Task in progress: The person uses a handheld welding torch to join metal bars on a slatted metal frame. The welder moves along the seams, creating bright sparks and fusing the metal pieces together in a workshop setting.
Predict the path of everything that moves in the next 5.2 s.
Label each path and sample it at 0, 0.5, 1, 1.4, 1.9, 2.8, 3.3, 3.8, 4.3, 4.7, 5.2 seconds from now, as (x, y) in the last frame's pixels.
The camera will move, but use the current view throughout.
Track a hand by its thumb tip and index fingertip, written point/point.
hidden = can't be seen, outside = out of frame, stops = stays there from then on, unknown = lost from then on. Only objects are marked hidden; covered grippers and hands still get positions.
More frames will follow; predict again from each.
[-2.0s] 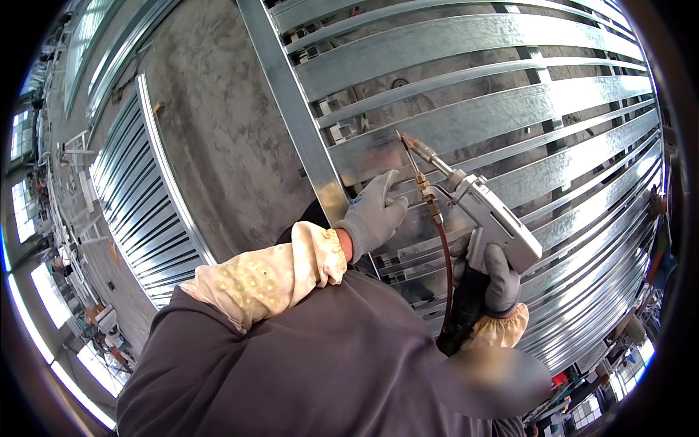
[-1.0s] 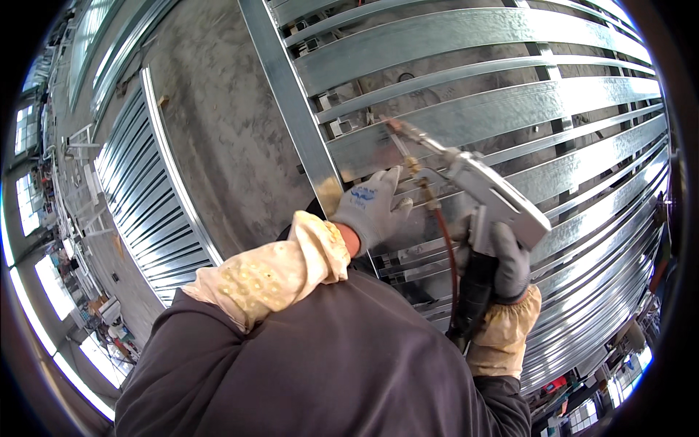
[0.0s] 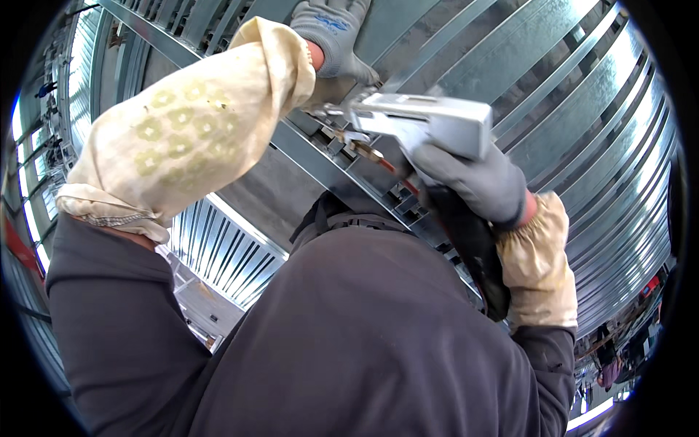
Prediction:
silver handheld welding torch with cable: (421, 126) (367, 106) (364, 106) (363, 105) (366, 109) (375, 121) (378, 127) (385, 133) (390, 137) (395, 141) (402, 146)
right hand: (419, 156)/(398, 134) (360, 125)/(346, 117) (356, 131)/(345, 107) (355, 129)/(343, 112) (357, 132)/(346, 120) (368, 141)/(359, 133) (372, 146)/(360, 132) (378, 156)/(363, 137) (383, 156)/(373, 148) (390, 162)/(378, 151) (399, 171)/(387, 143)

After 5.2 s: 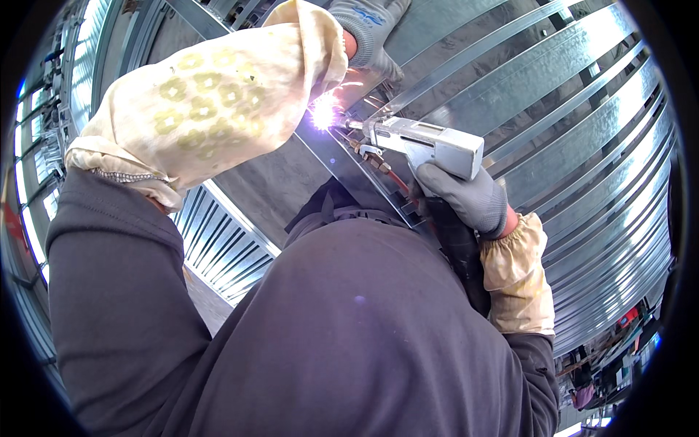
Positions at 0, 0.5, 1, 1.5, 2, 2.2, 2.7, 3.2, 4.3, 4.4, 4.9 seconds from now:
silver handheld welding torch with cable: (426, 147) (429, 154) (441, 174) (580, 271) outside outside hidden hidden (467, 174) stops
right hand: (421, 170)/(410, 142) (426, 172)/(415, 172) (437, 195)/(424, 172) (564, 301)/(552, 270) outside outside outside unknown

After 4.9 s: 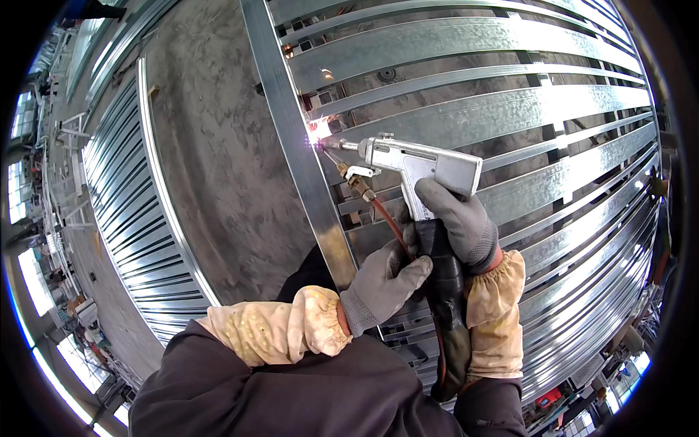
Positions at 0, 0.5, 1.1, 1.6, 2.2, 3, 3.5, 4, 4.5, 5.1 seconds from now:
silver handheld welding torch with cable: (422, 170) (421, 171) (423, 174) (423, 179) (423, 184) (427, 193) (429, 198) (430, 205) (431, 211) (433, 216)
left hand: (423, 259)/(425, 259) (422, 265)/(428, 243) (427, 263)/(432, 260) (427, 271)/(435, 256) (429, 276)/(437, 263) (431, 283)/(441, 270) (434, 288)/(438, 283) (436, 296)/(438, 293) (436, 299)/(438, 302) (436, 304)/(437, 303)
right hand: (422, 186)/(410, 190) (424, 185)/(412, 197) (426, 187)/(413, 204) (425, 191)/(412, 210) (428, 198)/(415, 211) (431, 205)/(417, 223) (432, 213)/(419, 228) (435, 219)/(420, 239) (435, 226)/(422, 244) (437, 233)/(422, 246)

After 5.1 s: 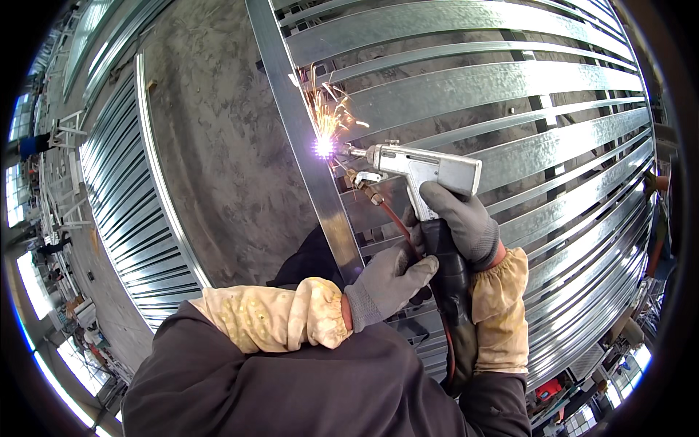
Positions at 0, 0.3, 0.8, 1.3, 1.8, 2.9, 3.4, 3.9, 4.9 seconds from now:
silver handheld welding torch with cable: (424, 172) (428, 175) (426, 175) (424, 175) (424, 175) (467, 170) (466, 202) (444, 191) (431, 192)
left hand: (432, 262)/(434, 264) (436, 267)/(434, 272) (437, 264)/(429, 276) (435, 262)/(433, 267) (436, 262)/(433, 270) (441, 261)/(443, 244) (393, 181)/(419, 191) (425, 211)/(430, 214) (431, 210)/(446, 226)
right hand: (429, 184)/(415, 201) (433, 184)/(417, 196) (430, 185)/(415, 199) (428, 185)/(415, 201) (430, 184)/(415, 198) (478, 185)/(458, 193) (471, 223)/(454, 226) (448, 204)/(430, 219) (434, 204)/(419, 219)

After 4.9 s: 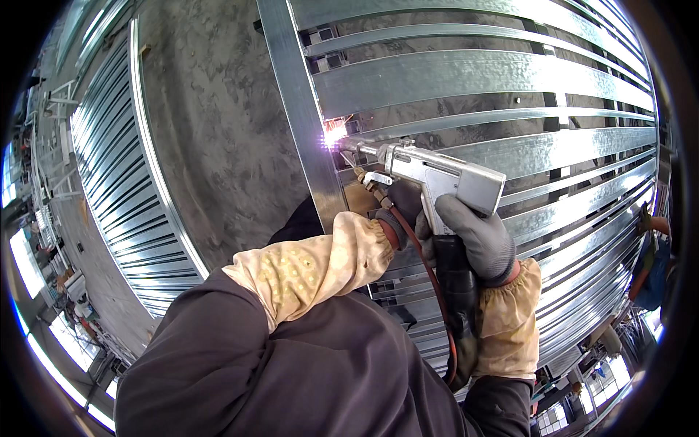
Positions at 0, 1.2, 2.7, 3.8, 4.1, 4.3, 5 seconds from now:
silver handheld welding torch with cable: (441, 181) (439, 187) (469, 195) (445, 185) stops
left hand: (435, 197)/(449, 216) (440, 203)/(457, 209) (424, 262)/(436, 251) (417, 243)/(428, 240) (418, 244)/(428, 243) stops
right hand: (444, 195)/(425, 209) (438, 207)/(425, 223) (471, 217)/(450, 224) (447, 201)/(428, 215) stops

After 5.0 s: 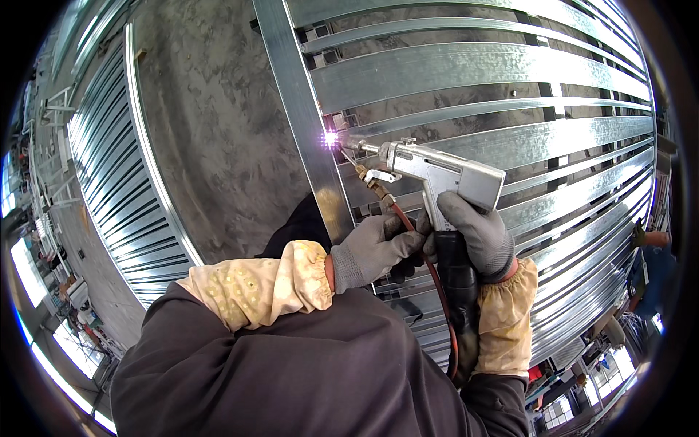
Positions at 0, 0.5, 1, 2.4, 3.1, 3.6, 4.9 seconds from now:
silver handheld welding torch with cable: (443, 178) (443, 180) (445, 177) (459, 224) (445, 209) (443, 209) (445, 222)
left hand: (417, 234)/(429, 237) (419, 238)/(430, 240) (419, 236)/(427, 235) (427, 277)/(431, 271) (419, 260)/(420, 263) (415, 262)/(418, 260) (415, 276)/(420, 271)
right hand: (446, 193)/(428, 208) (446, 199)/(429, 212) (447, 194)/(428, 208) (462, 244)/(442, 247) (452, 223)/(434, 235) (449, 225)/(431, 240) (450, 239)/(433, 253)

